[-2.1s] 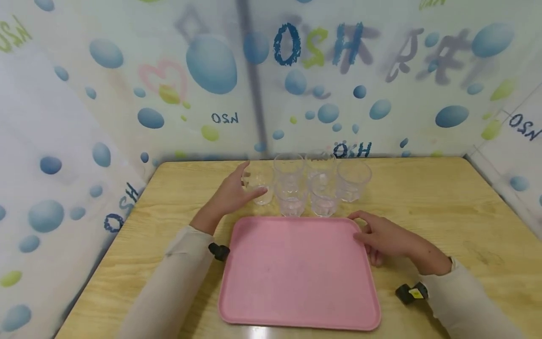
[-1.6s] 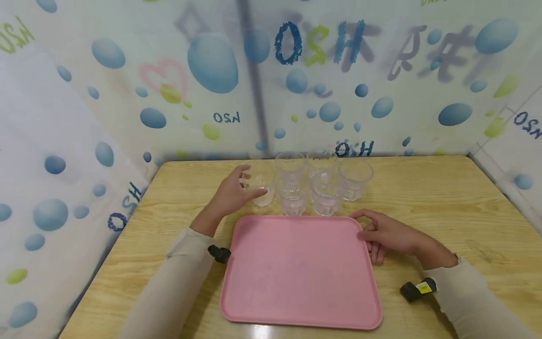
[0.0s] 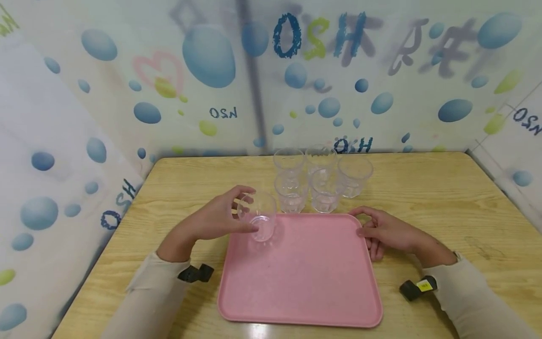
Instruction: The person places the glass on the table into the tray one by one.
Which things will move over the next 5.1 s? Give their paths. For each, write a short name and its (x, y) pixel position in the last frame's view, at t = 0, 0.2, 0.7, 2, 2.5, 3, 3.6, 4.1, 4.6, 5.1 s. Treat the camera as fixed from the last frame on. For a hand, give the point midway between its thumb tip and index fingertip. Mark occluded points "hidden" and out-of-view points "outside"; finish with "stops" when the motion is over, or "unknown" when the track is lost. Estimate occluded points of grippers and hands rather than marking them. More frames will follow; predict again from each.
clear glass cup: (292, 193) (292, 193) (292, 193) (292, 193) (291, 194) (291, 194) (290, 192) (293, 188) (293, 198) (288, 224)
left hand: (253, 210) (252, 211) (252, 212) (280, 182) (283, 186) (283, 188) (284, 186) (286, 181) (286, 194) (279, 221)

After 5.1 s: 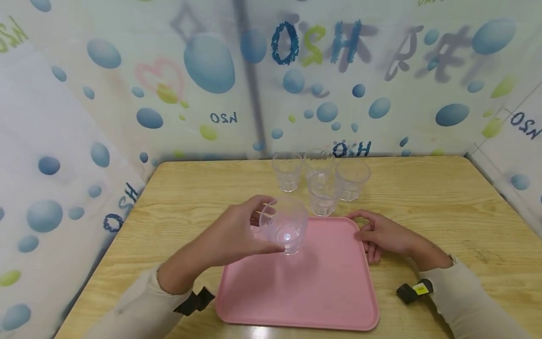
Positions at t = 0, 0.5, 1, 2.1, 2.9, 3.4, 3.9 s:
clear glass cup: (285, 226) (270, 241) (258, 250) (252, 262) stops
left hand: (276, 223) (263, 240) (250, 251) (245, 261) (244, 261) (238, 213) (255, 169)

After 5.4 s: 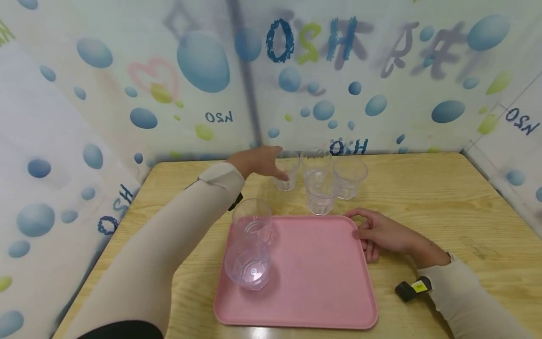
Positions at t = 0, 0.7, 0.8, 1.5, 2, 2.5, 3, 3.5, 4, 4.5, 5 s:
clear glass cup: (286, 170) (285, 171) (284, 173) (284, 181) (285, 190) (287, 203) (291, 214) (292, 221) stops
left hand: (281, 162) (281, 164) (280, 166) (278, 172) (280, 183) (283, 198) (288, 209) (289, 215) (287, 212) (234, 195) (236, 219)

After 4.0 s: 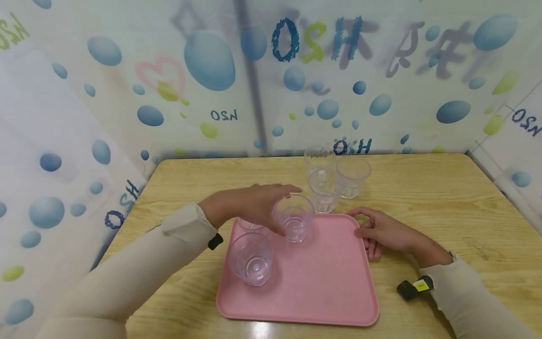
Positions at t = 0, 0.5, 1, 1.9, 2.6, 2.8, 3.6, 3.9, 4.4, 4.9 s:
clear glass cup: (352, 177) (352, 177) (352, 177) (352, 177) (351, 178) (351, 178) (363, 185) (361, 194) (350, 208) (333, 228)
left hand: (290, 210) (239, 193) (240, 216) stops
right hand: (344, 224) (344, 223) (344, 223) (360, 197) (351, 172) (348, 173) (359, 182) (358, 190) (344, 206) (326, 227)

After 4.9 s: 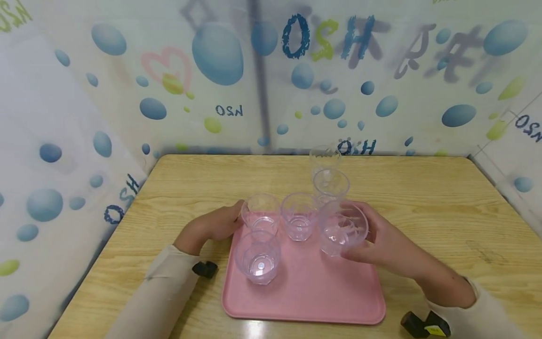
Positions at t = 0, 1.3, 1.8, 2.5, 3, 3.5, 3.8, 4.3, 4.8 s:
clear glass cup: (341, 229) (308, 257) stops
clear glass cup: (330, 189) (330, 189) (330, 189) (330, 189) (330, 189) (330, 190) (330, 189) (334, 189) (342, 192)
right hand: (335, 227) (303, 258) (303, 259) (326, 222) (338, 186) (331, 181) (329, 183) (331, 183) (339, 186)

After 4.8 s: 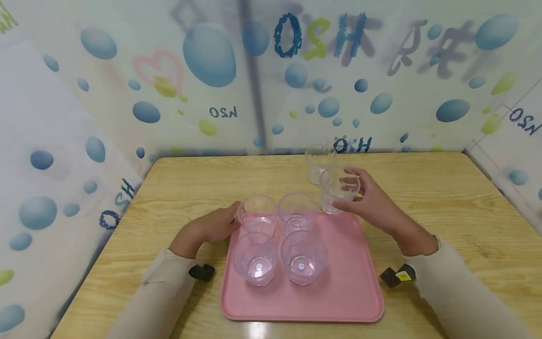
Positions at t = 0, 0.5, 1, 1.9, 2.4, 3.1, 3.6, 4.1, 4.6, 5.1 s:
clear glass cup: (338, 190) (339, 205) (340, 212) (339, 216) stops
right hand: (334, 184) (334, 199) (335, 206) (334, 210) (340, 193) (336, 159) unknown

